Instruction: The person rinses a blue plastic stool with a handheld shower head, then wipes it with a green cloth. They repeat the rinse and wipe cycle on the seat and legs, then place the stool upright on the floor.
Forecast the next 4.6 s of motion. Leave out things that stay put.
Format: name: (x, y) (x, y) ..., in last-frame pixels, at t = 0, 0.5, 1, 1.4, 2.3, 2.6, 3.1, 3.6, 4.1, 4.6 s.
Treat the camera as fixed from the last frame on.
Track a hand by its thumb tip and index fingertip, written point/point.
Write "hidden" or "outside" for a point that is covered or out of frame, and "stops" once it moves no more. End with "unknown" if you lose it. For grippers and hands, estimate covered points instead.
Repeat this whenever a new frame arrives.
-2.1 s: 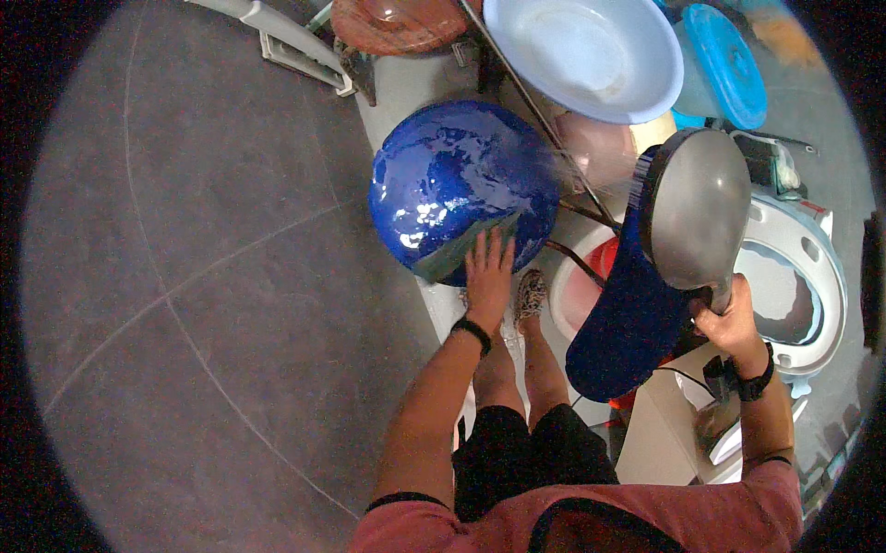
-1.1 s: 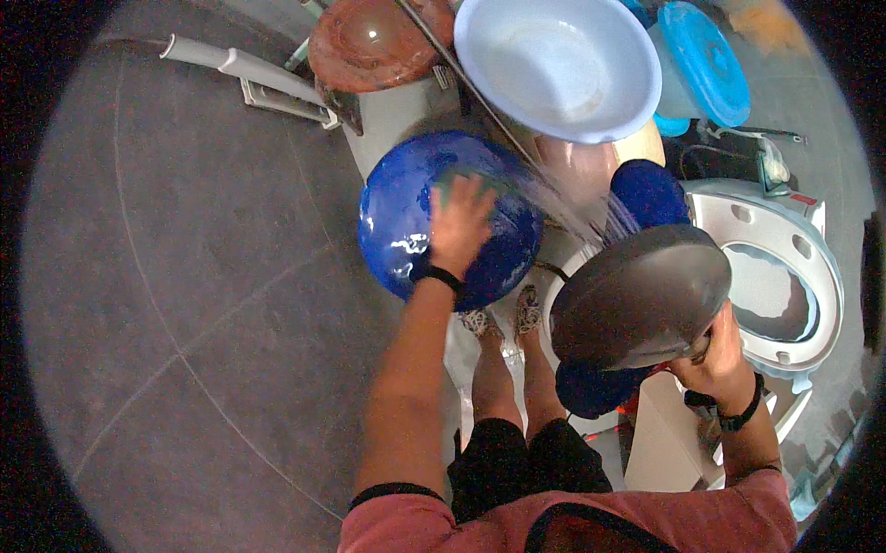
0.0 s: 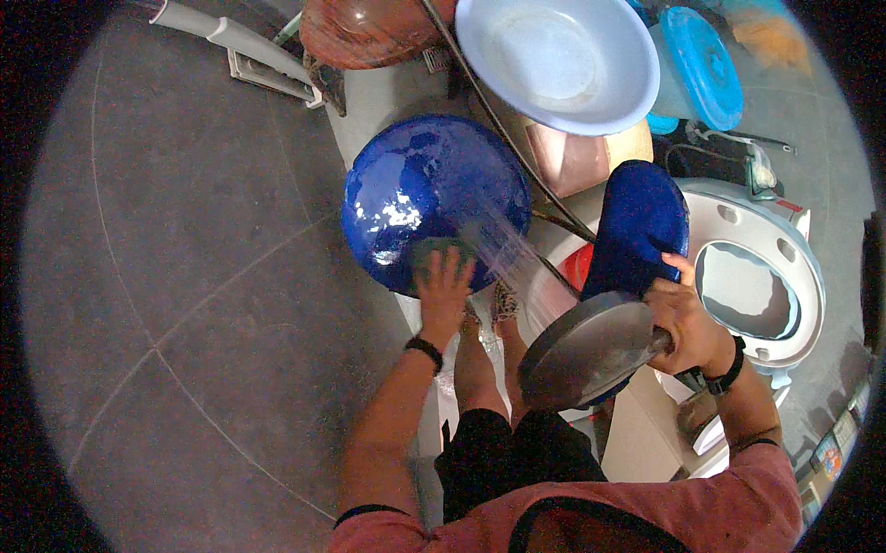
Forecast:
gray handheld shower head: (588, 351) (606, 336) (606, 335) (609, 340) (627, 321) (599, 346) (635, 305) (624, 289) (644, 267) (644, 254)
green cloth: (440, 259) (363, 155) (479, 244) (397, 124) (434, 267) (356, 196) (374, 156) (386, 166) (397, 148) (478, 256)
blue stool with backrest: (436, 205) (436, 205) (436, 205) (436, 205) (436, 205) (436, 205) (436, 205) (447, 227) stops
left hand: (467, 292)/(469, 260) (405, 179)/(391, 143) (495, 280)/(505, 257) (430, 156)/(429, 120) (443, 292)/(445, 270) (386, 208)/(370, 180) (386, 188)/(371, 149) (417, 182)/(413, 148) (433, 181)/(433, 146) (518, 281)/(527, 255)
right hand: (646, 351)/(657, 330) (645, 349)/(647, 325) (645, 346)/(643, 324) (645, 352)/(644, 330) (642, 356)/(633, 323) (628, 372)/(619, 340) (645, 340)/(641, 295) (674, 331)/(660, 287) (679, 326)/(663, 278) (683, 312)/(666, 274)

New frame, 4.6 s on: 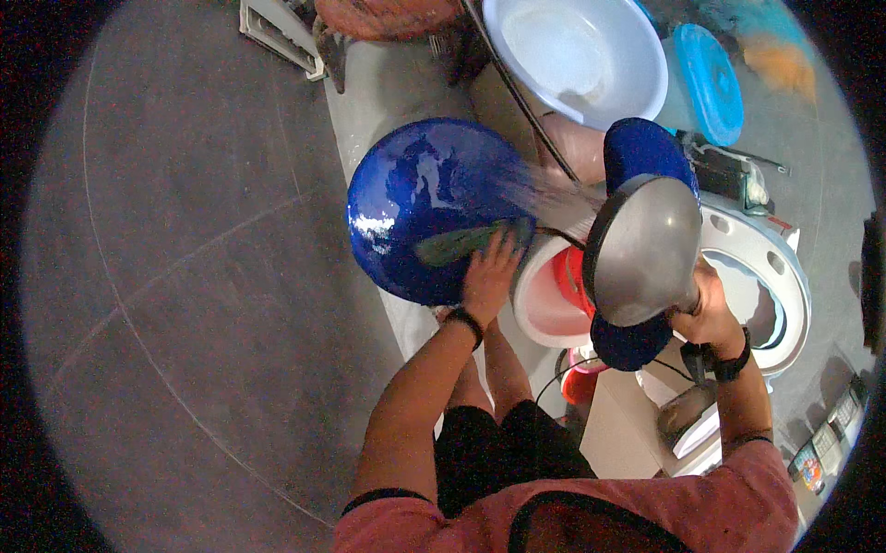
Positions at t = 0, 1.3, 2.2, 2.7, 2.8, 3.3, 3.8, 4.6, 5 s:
gray handheld shower head: (644, 250) (623, 254) (610, 268) (615, 269) (613, 267) (615, 267) (618, 273) (630, 268) (633, 262)
green cloth: (468, 243) (374, 237) (412, 250) (385, 179) (380, 219) (472, 219) (439, 141) (389, 175) (489, 261)
left hand: (506, 272)/(518, 247) (419, 252)/(393, 225) (468, 298)/(464, 249) (434, 218)/(415, 166) (434, 271)/(410, 217) (493, 237)/(510, 207) (408, 168)/(435, 137) (403, 210)/(396, 189) (498, 287)/(507, 268)
right hand: (678, 310)/(664, 271) (673, 310)/(658, 279) (666, 323)/(666, 289) (667, 325)/(661, 287) (665, 323)/(660, 286) (666, 325)/(660, 286) (665, 327)/(663, 291) (671, 325)/(655, 275) (674, 320)/(657, 270)

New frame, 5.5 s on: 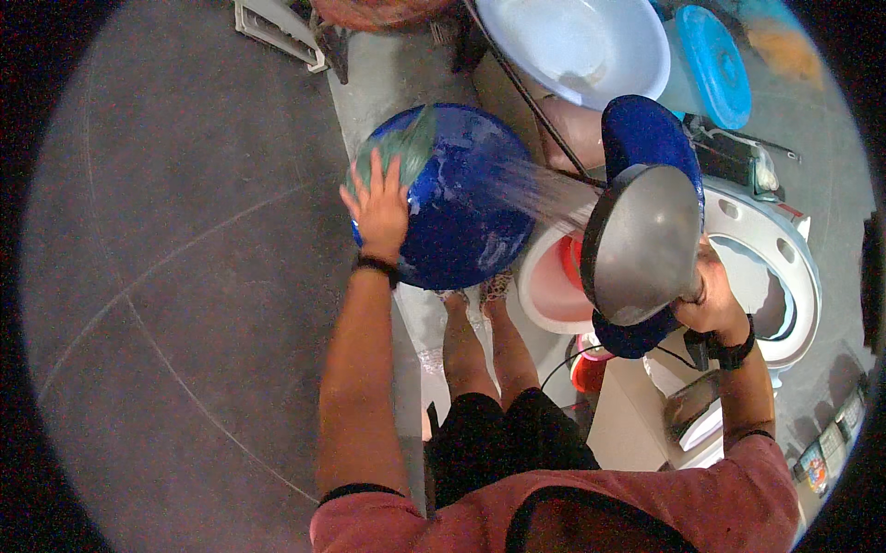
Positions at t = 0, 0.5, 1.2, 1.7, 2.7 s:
gray handheld shower head: (641, 245) (638, 244) (616, 238) (611, 239) (542, 229)
green cloth: (395, 155) (485, 188) (473, 231) (398, 167) hidden
left hand: (404, 187)/(397, 155) (513, 231)/(520, 202) (511, 265)/(508, 232) (424, 211)/(409, 174) unknown
right hand: (678, 309)/(658, 257) (677, 305)/(661, 254) (670, 308)/(661, 265) (667, 304)/(662, 270) (617, 295)/(619, 264)

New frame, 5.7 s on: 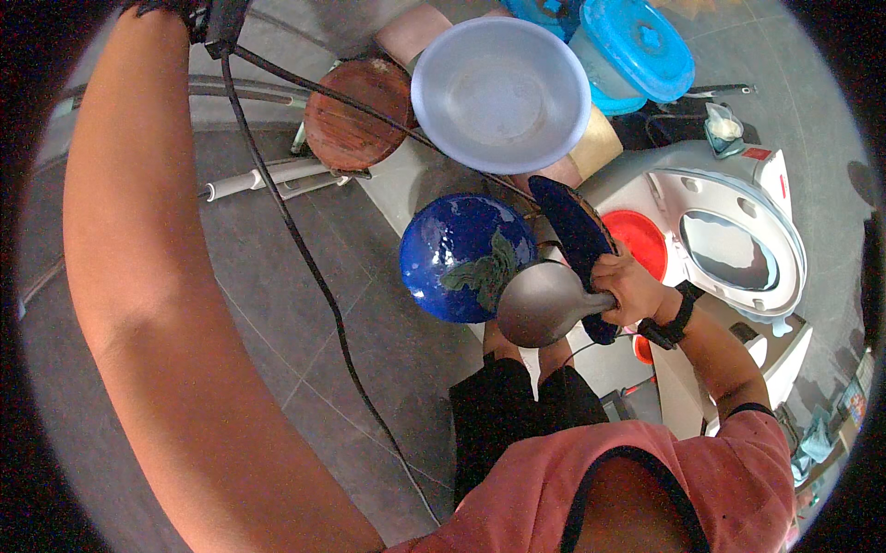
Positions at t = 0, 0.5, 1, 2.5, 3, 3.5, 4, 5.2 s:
gray handheld shower head: (541, 304) (540, 304) (539, 302) (535, 340) (553, 326) (561, 333) (501, 341) (335, 457)
green cloth: (486, 271) (486, 271) (486, 271) (427, 235) (448, 239) (489, 265) (473, 307) (473, 307)
red plastic basin: (634, 245) (634, 245) (634, 245) (634, 245) (634, 245) (634, 245) (634, 245) (630, 263)
right hand: (607, 315)/(604, 296) (607, 315)/(603, 295) (607, 315)/(605, 294) (565, 362)/(574, 347) (564, 361)/(566, 333) (570, 364)/(572, 339) (553, 364)/(557, 346) (643, 291)/(634, 291)

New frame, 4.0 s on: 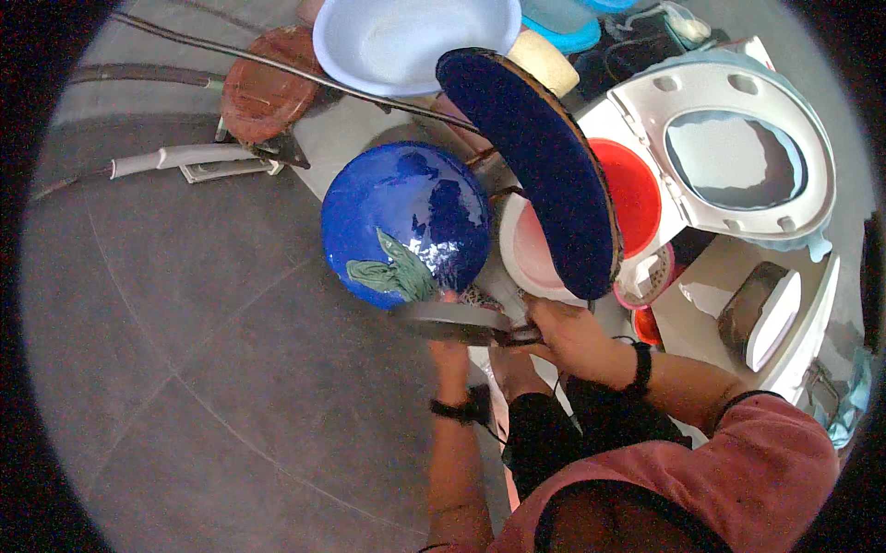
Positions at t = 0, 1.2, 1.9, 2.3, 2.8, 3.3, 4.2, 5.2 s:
gray handheld shower head: (453, 322) (101, 438) (75, 300) (158, 249) (366, 147) (555, 141) (236, 250) (691, 363)
red plastic basin: (619, 198) (610, 198) (606, 207) (565, 7) (403, 16) stops
white toilet seat and lid: (731, 155) (731, 155) (731, 155) (731, 155) (731, 155) (723, 160) (601, 209) (639, 201)
left hand: (457, 312)/(445, 290) (135, 444)/(165, 405) (131, 367)/(166, 342) (231, 325)/(250, 325) (448, 233)/(408, 227) (583, 224)/(539, 211) (316, 308)/(313, 311) (534, 362)/(517, 319)
right hand: (527, 345)/(530, 318) (639, 225)/(626, 229) (652, 246)/(643, 238) (653, 74)/(628, 68) (694, 112)/(699, 74) (795, 211)/(809, 185) (540, 320)/(535, 293) (593, 429)/(586, 407)

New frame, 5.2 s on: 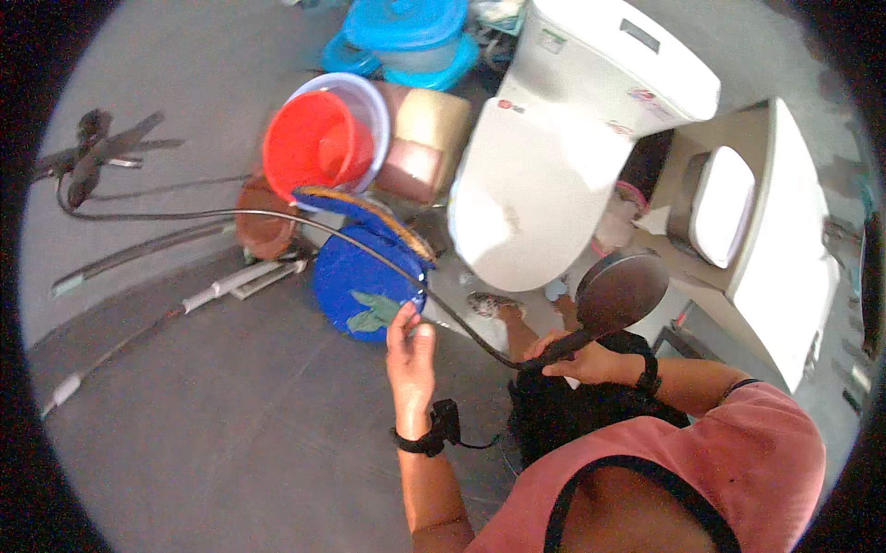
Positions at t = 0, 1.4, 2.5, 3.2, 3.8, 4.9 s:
gray handheld shower head: (622, 292) (364, 335) (264, 274) (450, 208) (497, 196) (649, 172)
blue stool with backrest: (368, 282) (356, 295) (737, 307) (639, 201) (633, 179) (638, 172)
left hand: (444, 333)/(432, 310) (396, 331)/(387, 345) (379, 349)/(336, 329) (500, 268)/(464, 264) (528, 258)/(513, 259) (586, 290)/(546, 183)
right hand: (541, 374)/(529, 358) (440, 274)/(419, 252) unknown

